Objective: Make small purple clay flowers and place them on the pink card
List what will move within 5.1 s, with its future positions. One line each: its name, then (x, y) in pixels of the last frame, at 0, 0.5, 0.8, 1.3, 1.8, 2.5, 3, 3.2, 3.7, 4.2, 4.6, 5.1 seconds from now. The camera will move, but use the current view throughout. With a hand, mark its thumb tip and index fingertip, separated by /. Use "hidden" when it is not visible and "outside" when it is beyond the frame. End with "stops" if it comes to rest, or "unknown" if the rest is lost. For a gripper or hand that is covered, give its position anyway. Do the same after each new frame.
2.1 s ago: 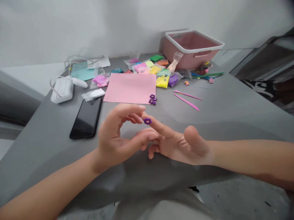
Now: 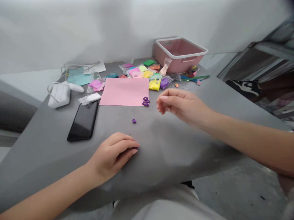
small purple clay flower: (136, 149) (139, 125) (139, 122) (137, 118) (139, 121) (138, 123) (139, 125) (139, 125) (136, 121) (128, 99) (134, 86) (143, 101)
pink card: (125, 92) (125, 92) (125, 92) (125, 92) (125, 92) (125, 92) (125, 92) (125, 92) (125, 92) (125, 92) (126, 91) (134, 107)
pink pointed sculpting tool: (174, 95) (173, 95) (175, 85) hidden hidden (152, 104) (153, 109) (153, 108) (158, 99) (173, 74) (174, 73) (187, 63)
left hand: (134, 150)/(140, 149) (139, 125)/(141, 126) (137, 120)/(142, 121) (133, 119)/(138, 116) (138, 125)/(142, 121) (134, 123)/(141, 123) (137, 126)/(143, 126) (137, 126)/(143, 126) (135, 123)/(140, 121) (127, 99)/(130, 98) (138, 90)/(136, 86) (143, 102)/(144, 101)
right hand: (160, 99)/(160, 104) (178, 97)/(171, 94) (176, 89)/(174, 88) unknown

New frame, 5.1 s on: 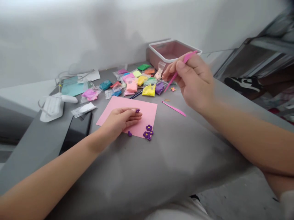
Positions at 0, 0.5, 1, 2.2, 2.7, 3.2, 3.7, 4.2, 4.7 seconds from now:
small purple clay flower: (137, 111) (136, 110) (138, 116) (141, 123) (144, 129) stops
pink pointed sculpting tool: (178, 72) (150, 107) (154, 114) (154, 113) (150, 118) (151, 119) (151, 120) (152, 120) (155, 120)
left hand: (137, 111)/(139, 110) (138, 110)/(141, 110) (140, 115)/(144, 114) (134, 113)/(134, 107) (132, 111)/(132, 107) (131, 110)/(131, 107) (131, 110)/(131, 107) (130, 110)/(131, 107) (132, 114)/(135, 112)
right hand: (172, 63)/(169, 75) (140, 112)/(136, 112) (142, 117)/(140, 117) (142, 123)/(141, 122) (144, 128)/(143, 129) (145, 128)/(144, 129) (147, 128)/(145, 131) (146, 126)/(147, 130) (150, 125)/(144, 128)

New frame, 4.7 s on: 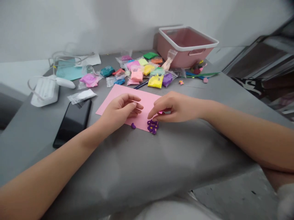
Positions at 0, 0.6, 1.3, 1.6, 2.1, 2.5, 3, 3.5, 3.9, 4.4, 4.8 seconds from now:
pink pointed sculpting tool: (161, 112) (160, 117) (163, 119) (161, 117) (163, 118) (163, 120) (164, 120) (166, 121) (167, 118) (166, 120) (169, 92)
left hand: (137, 104)/(139, 102) (141, 116)/(145, 114) (140, 115)/(146, 115) (140, 116)/(145, 115) (142, 118)/(147, 119) (141, 117)/(147, 117) (140, 118)/(149, 116) (138, 120)/(149, 117) (137, 121)/(149, 117) (137, 120)/(149, 116) (133, 116)/(141, 108)
right hand: (156, 118)/(149, 120) (157, 120)/(148, 124) (159, 121)/(149, 126) (159, 120)/(150, 125) (161, 120)/(150, 127) (163, 120)/(149, 127) (162, 122)/(150, 127) (164, 124)/(149, 127) (165, 122)/(149, 126) (166, 122)/(151, 128) (166, 98)/(159, 99)

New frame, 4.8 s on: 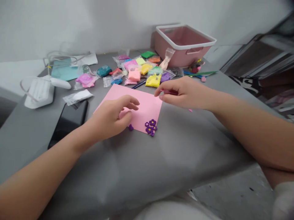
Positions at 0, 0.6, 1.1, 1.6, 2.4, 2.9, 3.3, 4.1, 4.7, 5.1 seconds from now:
purple clay lump: (131, 128) (131, 117) (130, 107) (128, 119) (127, 127) (128, 128) (128, 128) (128, 127) stops
pink card: (129, 107) (129, 107) (130, 107) (131, 121) stops
pink pointed sculpting tool: (167, 92) (171, 103) (172, 102) (166, 87) (170, 135) (172, 141) (171, 142) (171, 141) (171, 141) (175, 134)
left hand: (131, 117)/(139, 109) (134, 121)/(131, 123) (138, 108)/(136, 111) (137, 135)/(135, 122) (135, 143)/(138, 126) (136, 143)/(138, 128) (134, 144)/(140, 126) stops
right hand: (164, 98)/(156, 99) (182, 101)/(176, 100) (178, 102)/(174, 101) (168, 99)/(166, 98) (161, 142)/(164, 146) (163, 146)/(164, 154) (163, 146)/(163, 153) (163, 144)/(163, 153) (163, 146)/(162, 153) (160, 141)/(163, 147)

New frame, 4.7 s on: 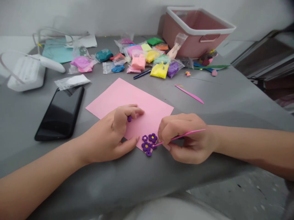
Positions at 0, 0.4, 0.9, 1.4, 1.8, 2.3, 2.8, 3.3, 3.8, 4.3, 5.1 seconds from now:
purple clay lump: (130, 119) (131, 117) (135, 115) (136, 115) (137, 115) (139, 118) (139, 123) (137, 126) (137, 133) (138, 132) (121, 125)
pink pointed sculpting tool: (179, 137) (185, 129) (168, 129) (169, 128) (169, 128) (195, 85) (184, 99) stops
pink sculpting knife: (190, 94) (190, 94) (190, 94) (190, 94) (190, 94) (190, 94) (190, 94) (190, 94) (190, 92) (193, 91) (214, 67)
left hand: (135, 136)/(144, 117) (136, 138)/(143, 117) (136, 139)/(145, 116) (137, 140)/(147, 118) (137, 140)/(146, 118) (136, 140)/(147, 120) (129, 142)/(150, 125) (127, 141)/(148, 129) (125, 150)/(152, 137) (124, 153)/(151, 136) (127, 134)/(133, 129)
right hand: (169, 141)/(170, 151) (167, 136)/(172, 143) (156, 136)/(158, 141) (158, 134)/(159, 139) (158, 134)/(158, 140) (180, 95)/(180, 93) (191, 90)/(186, 87) (194, 92)/(188, 89) (196, 94)/(192, 95) (196, 96)/(192, 96) (186, 75)/(184, 78)

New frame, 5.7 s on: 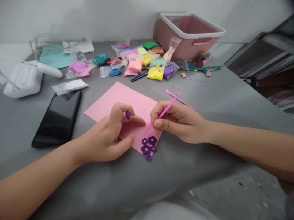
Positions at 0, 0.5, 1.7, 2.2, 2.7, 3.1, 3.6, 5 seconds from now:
purple clay lump: (128, 115) (137, 119) (136, 124) (136, 124) (135, 121) (135, 121) (135, 121) (130, 113)
pink sculpting knife: (162, 115) (161, 125) (159, 134) (164, 125) (161, 131) (160, 132) hidden (154, 136)
left hand: (131, 137)/(141, 120) (138, 136)/(146, 118) (138, 136)/(142, 126) (138, 136)/(142, 126) (138, 136)/(142, 125) (138, 136)/(142, 125) (138, 137)/(142, 126) (130, 134)/(136, 119)
right hand: (153, 127)/(156, 126) (153, 132)/(157, 136) (153, 142)/(153, 143) (157, 132)/(160, 138) (154, 136)/(159, 142) (153, 136)/(156, 143) (160, 133)/(161, 135) (152, 140)/(151, 143)

